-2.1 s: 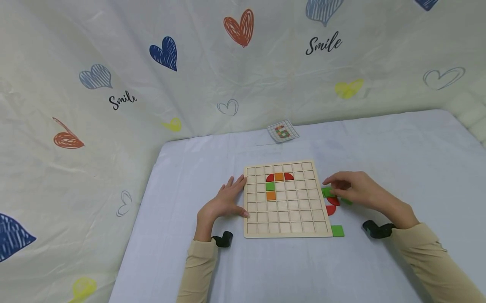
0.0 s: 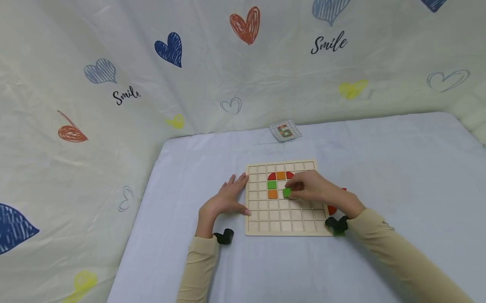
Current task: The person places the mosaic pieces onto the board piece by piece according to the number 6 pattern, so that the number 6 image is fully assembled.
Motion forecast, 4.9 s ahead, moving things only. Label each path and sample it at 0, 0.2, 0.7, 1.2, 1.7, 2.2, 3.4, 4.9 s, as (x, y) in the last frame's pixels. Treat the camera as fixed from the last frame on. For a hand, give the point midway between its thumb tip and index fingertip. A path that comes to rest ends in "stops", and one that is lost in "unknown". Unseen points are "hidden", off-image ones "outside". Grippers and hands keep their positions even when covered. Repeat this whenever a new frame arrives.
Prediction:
red quarter-circle tile: (344, 189) (344, 189) (344, 189) (344, 189) hidden hidden (341, 193) (323, 189)
right hand: (295, 194) (292, 195) (290, 195) (289, 196) (299, 191) (325, 186) (344, 194) (329, 189)

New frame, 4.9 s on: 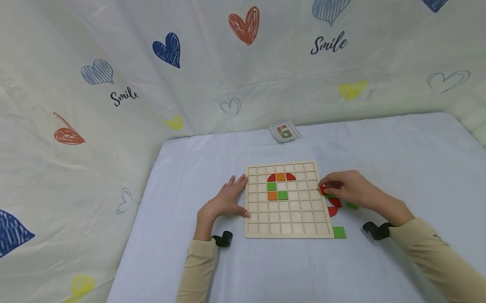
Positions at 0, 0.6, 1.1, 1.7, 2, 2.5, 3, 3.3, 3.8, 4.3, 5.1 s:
red quarter-circle tile: (323, 190) (309, 192) (300, 194) (294, 195) stops
right hand: (329, 191) (314, 192) (304, 193) (299, 194) (298, 194) (300, 195) (317, 195) (327, 196) (334, 194) (333, 195) (330, 197)

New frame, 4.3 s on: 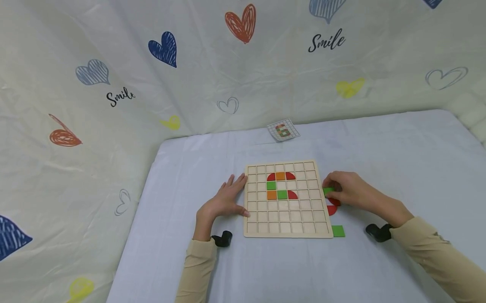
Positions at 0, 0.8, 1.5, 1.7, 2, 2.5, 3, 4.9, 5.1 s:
green square tile: (328, 192) (320, 196) (304, 201) (301, 202) (296, 203) stops
right hand: (331, 194) (328, 196) (313, 202) (309, 204) (305, 205) (302, 206) (306, 205) (344, 203) (345, 204)

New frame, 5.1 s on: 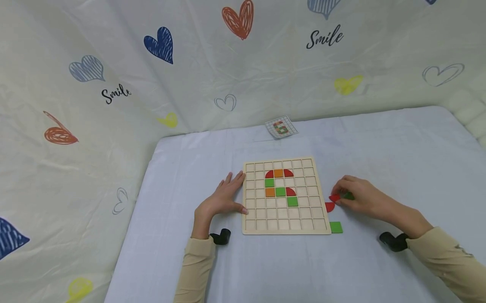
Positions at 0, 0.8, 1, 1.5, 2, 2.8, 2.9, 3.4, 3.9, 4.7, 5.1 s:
red quarter-circle tile: (334, 198) (322, 199) (313, 202) (300, 210) (294, 213) stops
green square tile: (336, 227) (336, 227) (336, 227) (336, 227) (336, 227) (336, 227) (336, 227) (336, 227) (336, 227) (335, 223) (332, 217)
right hand: (343, 201) (328, 201) (321, 203) (307, 208) (298, 212) (301, 212) (304, 210) (321, 210) (334, 218) (339, 226) (335, 219)

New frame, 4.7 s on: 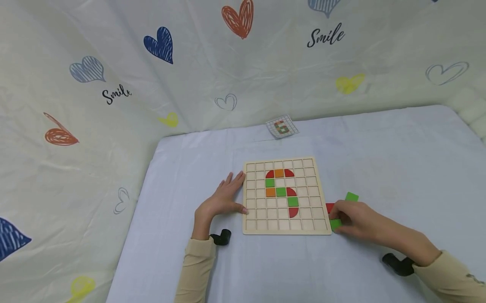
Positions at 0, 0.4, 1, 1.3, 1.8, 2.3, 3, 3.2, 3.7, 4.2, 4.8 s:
green square tile: (336, 224) (333, 217) (317, 216) (306, 216) (293, 215) (283, 213) stops
right hand: (340, 227) (335, 219) (323, 217) (313, 217) (301, 217) (291, 216) (291, 215) (298, 213) (329, 206) (343, 207) (336, 210)

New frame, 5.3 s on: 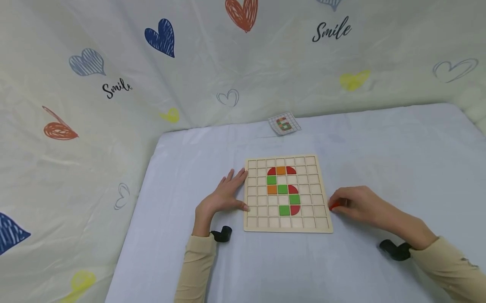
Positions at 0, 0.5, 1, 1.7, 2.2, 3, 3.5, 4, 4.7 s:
red quarter-circle tile: (335, 205) (324, 199) (301, 200) (278, 208) (274, 210) stops
right hand: (339, 210) (326, 204) (305, 202) (281, 207) (276, 210) (281, 210) (301, 206) (327, 200) (355, 197)

